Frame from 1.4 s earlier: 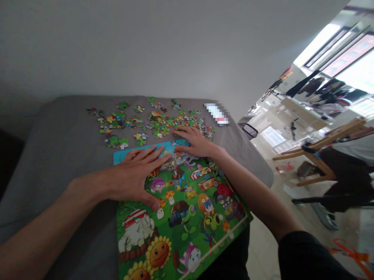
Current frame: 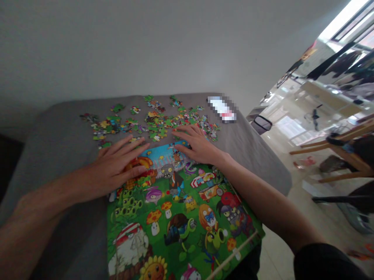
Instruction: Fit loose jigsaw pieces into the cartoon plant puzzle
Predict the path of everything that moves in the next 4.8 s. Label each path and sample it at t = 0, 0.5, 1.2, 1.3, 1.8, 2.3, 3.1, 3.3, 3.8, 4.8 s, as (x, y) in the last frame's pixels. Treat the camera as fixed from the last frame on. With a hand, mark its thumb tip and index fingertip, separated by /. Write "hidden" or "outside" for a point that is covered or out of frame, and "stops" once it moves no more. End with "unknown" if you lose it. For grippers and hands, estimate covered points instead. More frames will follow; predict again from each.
left hand: (145, 161)/(150, 145) (147, 170)/(150, 148) (135, 176)/(140, 145) (133, 169)/(140, 142) (136, 149)/(137, 138) (138, 148)/(136, 138) (140, 145)/(137, 138) (139, 145)/(136, 138) (127, 142)/(132, 137) (154, 115)/(150, 111)
right hand: (174, 146)/(169, 135) (176, 148)/(169, 139) (172, 147)/(168, 139) (173, 146)/(168, 138) (183, 141)/(175, 130) (184, 140)/(176, 137) (204, 128)/(195, 119) (200, 129)/(191, 124) (201, 128)/(195, 126) (199, 129)/(193, 129)

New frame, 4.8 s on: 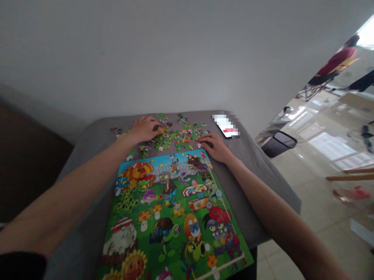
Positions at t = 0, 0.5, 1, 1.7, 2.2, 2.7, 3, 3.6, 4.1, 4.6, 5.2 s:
orange and yellow jigsaw piece: (161, 129) (149, 175) (134, 253) (136, 252) outside (117, 277) outside (113, 274) stops
green and white jigsaw piece: hidden (131, 158) (131, 158) (131, 158) (131, 158) (131, 158) (131, 158) (131, 158) (131, 156) (131, 155) (142, 163)
left hand: (164, 129)/(162, 126) (150, 177)/(152, 175) (128, 259)/(139, 244) (129, 258)/(141, 251) outside/(122, 279) (114, 277)/(126, 258) outside/(131, 237) (115, 270)/(127, 228) (133, 148)/(135, 144) (136, 155)/(134, 151) (143, 162)/(145, 159)

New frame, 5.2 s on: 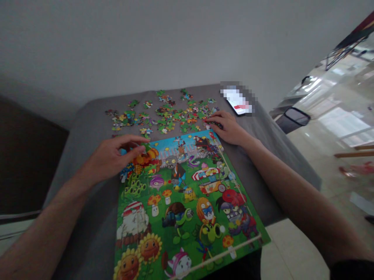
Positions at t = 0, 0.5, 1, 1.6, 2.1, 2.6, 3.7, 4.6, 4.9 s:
green and white jigsaw piece: (145, 147) (187, 262) (188, 265) (190, 265) (193, 266) (190, 267) (191, 263) stops
dark multicolored jigsaw piece: (130, 116) (130, 116) (130, 116) (130, 116) (130, 116) (130, 116) (130, 116) (140, 114) (135, 111)
left hand: (145, 146)/(147, 143) (180, 261)/(187, 268) (190, 260)/(191, 258) (189, 253)/(185, 248) (195, 251)/(190, 251) (195, 255)/(188, 255) (188, 246)/(186, 249) (148, 119)/(146, 115) (134, 108)/(141, 109)

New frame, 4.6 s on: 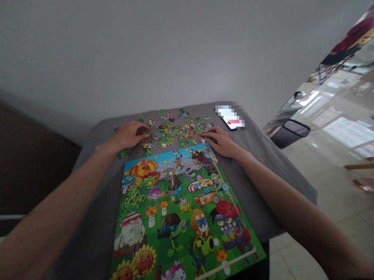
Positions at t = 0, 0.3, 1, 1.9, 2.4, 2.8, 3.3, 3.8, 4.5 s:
dark multicolored jigsaw piece: (144, 131) (139, 129) (164, 187) (164, 190) (166, 192) (163, 195) (161, 196) (163, 195) (165, 194)
left hand: (151, 135)/(149, 131) (139, 127)/(144, 127) (164, 185)/(169, 190) (166, 196)/(172, 189) (165, 190)/(172, 194) (163, 188)/(170, 199) (162, 189)/(165, 202) (164, 189)/(169, 198) (167, 194)/(169, 195)

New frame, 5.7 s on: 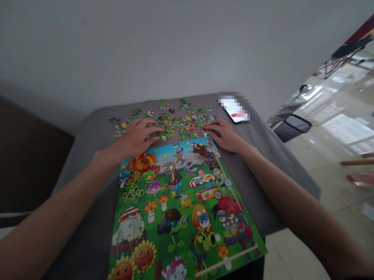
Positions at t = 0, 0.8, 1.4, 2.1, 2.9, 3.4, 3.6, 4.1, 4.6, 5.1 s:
light gray jigsaw piece: hidden hidden hidden hidden hidden hidden (218, 137) (220, 138) (219, 145) (224, 146)
left hand: (158, 137)/(162, 134) (140, 126)/(141, 122) (136, 134)/(140, 132) (181, 135)/(179, 124) (174, 125)/(173, 119) (183, 130)/(181, 119) (179, 129)/(177, 121) (141, 146)/(151, 136) (141, 147)/(150, 141) (148, 151)/(158, 146)
right hand: (208, 132)/(201, 129) (207, 133)/(200, 130) (208, 133)/(201, 129) (213, 129)/(207, 128) (215, 127)/(209, 127) (226, 120)/(217, 120) (221, 128)/(215, 127) (224, 143)/(220, 140) (220, 147)/(213, 139) (224, 146)/(231, 144)

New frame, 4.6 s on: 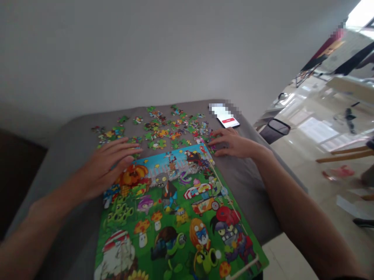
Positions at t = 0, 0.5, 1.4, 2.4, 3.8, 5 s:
light gray jigsaw piece: (213, 152) (218, 153) stops
gray and blue jigsaw piece: hidden hidden (179, 172) (186, 166) (183, 165) (175, 166)
left hand: (131, 159)/(141, 152) (139, 164)/(150, 157) (154, 187)/(146, 195) (149, 191)/(142, 190) (143, 189)/(154, 179) (145, 189)/(138, 189)
right hand: (214, 154)/(206, 146) (217, 153)/(224, 150) (180, 171)/(172, 173) (186, 165)/(180, 169) (186, 166)/(176, 167) (182, 174)/(173, 174)

